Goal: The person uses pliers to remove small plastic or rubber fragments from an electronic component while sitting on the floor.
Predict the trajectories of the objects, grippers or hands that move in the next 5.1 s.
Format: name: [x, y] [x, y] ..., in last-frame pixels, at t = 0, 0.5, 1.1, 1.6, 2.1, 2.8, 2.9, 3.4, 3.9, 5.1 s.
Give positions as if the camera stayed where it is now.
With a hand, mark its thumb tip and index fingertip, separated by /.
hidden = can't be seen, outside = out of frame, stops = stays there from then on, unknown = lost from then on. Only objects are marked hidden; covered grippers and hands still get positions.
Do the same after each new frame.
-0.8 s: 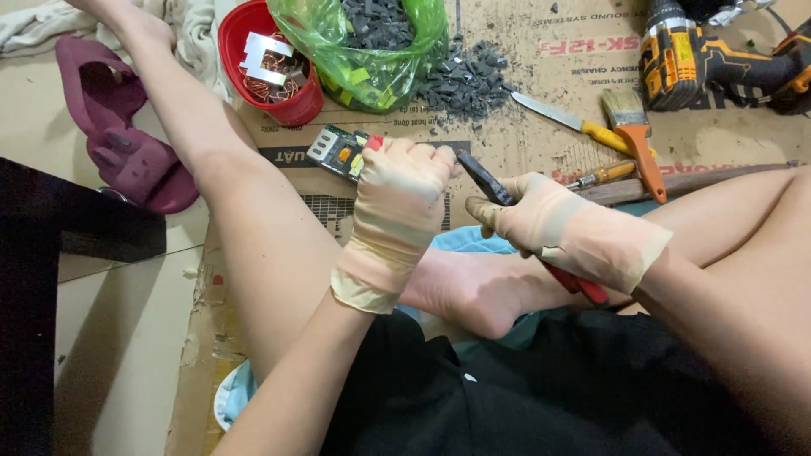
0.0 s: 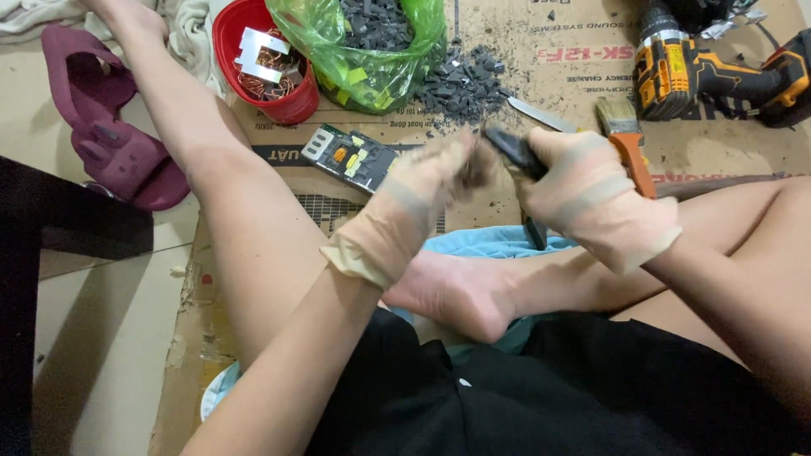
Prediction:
red-handled black pliers: [532, 165] [529, 192] [558, 215] [547, 233] [562, 177] [553, 150] [552, 153] [533, 154] [524, 181] [562, 177]
small red-ended component with copper wire: [466, 155] [427, 136] [471, 149] [465, 146] [473, 126] [473, 133] [466, 128] [472, 127] [481, 147] [514, 150]
left hand: [477, 142]/[488, 153] [470, 162]/[459, 152] [497, 175]/[487, 172] [487, 180]/[476, 178] [512, 127]/[508, 136] [454, 113]/[477, 143] [444, 100]/[466, 134] [464, 118]/[474, 157] [468, 130]/[484, 168] [501, 145]/[509, 177]
right hand: [519, 182]/[533, 177] [521, 219]/[514, 219] [534, 239]/[552, 246] [521, 252]/[538, 248] [536, 190]/[537, 178] [547, 167]/[536, 148] [533, 165]/[526, 153] [533, 170]/[532, 146] [502, 187]/[505, 187] [536, 189]/[549, 183]

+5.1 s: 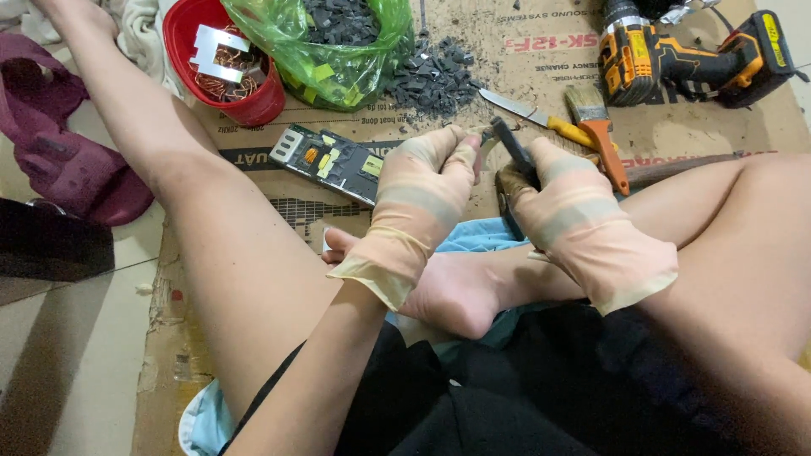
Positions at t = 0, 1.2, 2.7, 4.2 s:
red-handled black pliers: [527, 168] [518, 167] [509, 175] [547, 126]
small red-ended component with copper wire: [479, 142] [466, 149] [411, 140] [492, 134]
left hand: [466, 137]/[476, 170] [458, 145]/[463, 187] [451, 134]/[441, 122] [494, 106]/[517, 135]
right hand: [503, 181]/[515, 175] [514, 189]/[516, 166] [500, 192]/[500, 191] [529, 135]/[519, 130]

